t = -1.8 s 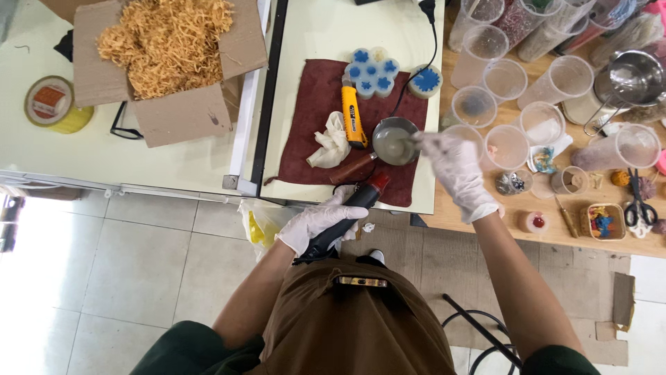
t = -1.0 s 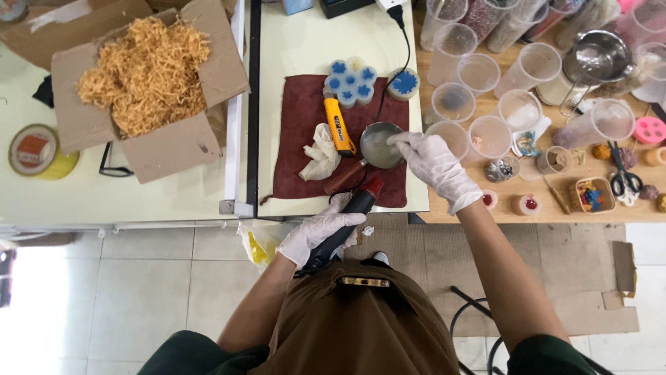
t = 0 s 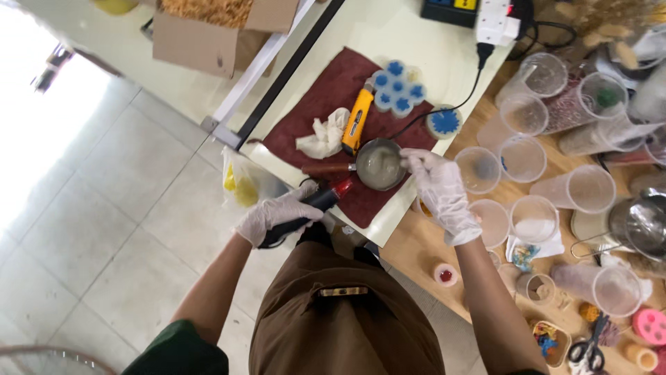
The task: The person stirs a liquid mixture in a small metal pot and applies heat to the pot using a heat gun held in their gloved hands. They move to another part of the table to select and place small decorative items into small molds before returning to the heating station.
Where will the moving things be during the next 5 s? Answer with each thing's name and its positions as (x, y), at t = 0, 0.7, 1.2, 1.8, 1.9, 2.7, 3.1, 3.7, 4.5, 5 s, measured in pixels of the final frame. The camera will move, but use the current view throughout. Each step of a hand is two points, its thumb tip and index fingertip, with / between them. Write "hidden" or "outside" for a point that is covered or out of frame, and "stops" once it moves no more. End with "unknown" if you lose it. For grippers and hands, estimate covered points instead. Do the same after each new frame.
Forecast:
black heat gun with red nozzle: (304, 213) (314, 215) (254, 182) (245, 94) (257, 122) (305, 126) (320, 131) (305, 125) (306, 118) (252, 158)
left hand: (322, 216)/(322, 188) (330, 221)/(323, 204) (276, 192)/(269, 173) (253, 120)/(266, 80) (260, 146)/(273, 117) (320, 121)/(329, 129) (336, 124)/(349, 128) (313, 115)/(332, 123) (321, 150)/(331, 110) (269, 176)/(270, 149)

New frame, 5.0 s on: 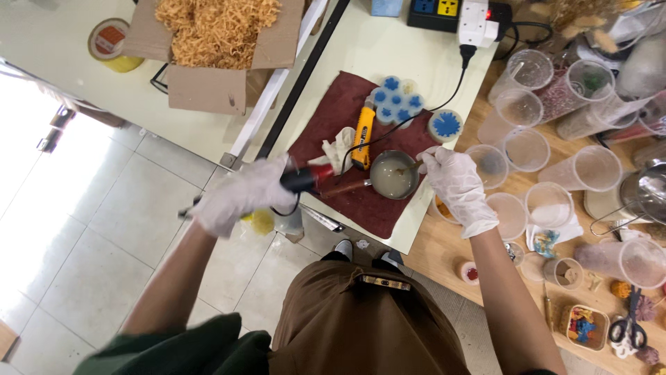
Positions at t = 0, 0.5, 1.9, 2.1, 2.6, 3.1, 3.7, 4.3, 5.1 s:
black heat gun with red nozzle: (271, 187) (323, 234) (312, 228) (313, 226) (317, 223) stops
thin stirring stick: (413, 167) (410, 165) (416, 166) (414, 170) (415, 167) (403, 166) (399, 179) (404, 170) (404, 179)
left hand: (290, 202)/(286, 177) (338, 246)/(319, 222) (329, 235)/(323, 221) (331, 234)/(325, 211) stops
right hand: (425, 156)/(423, 159) (422, 155)/(422, 157) (428, 158)/(422, 158) (429, 162)/(422, 164) (425, 157)/(421, 158) (411, 161)/(406, 158) (413, 170)/(408, 171) (417, 159)/(413, 162) (420, 169)/(411, 175)

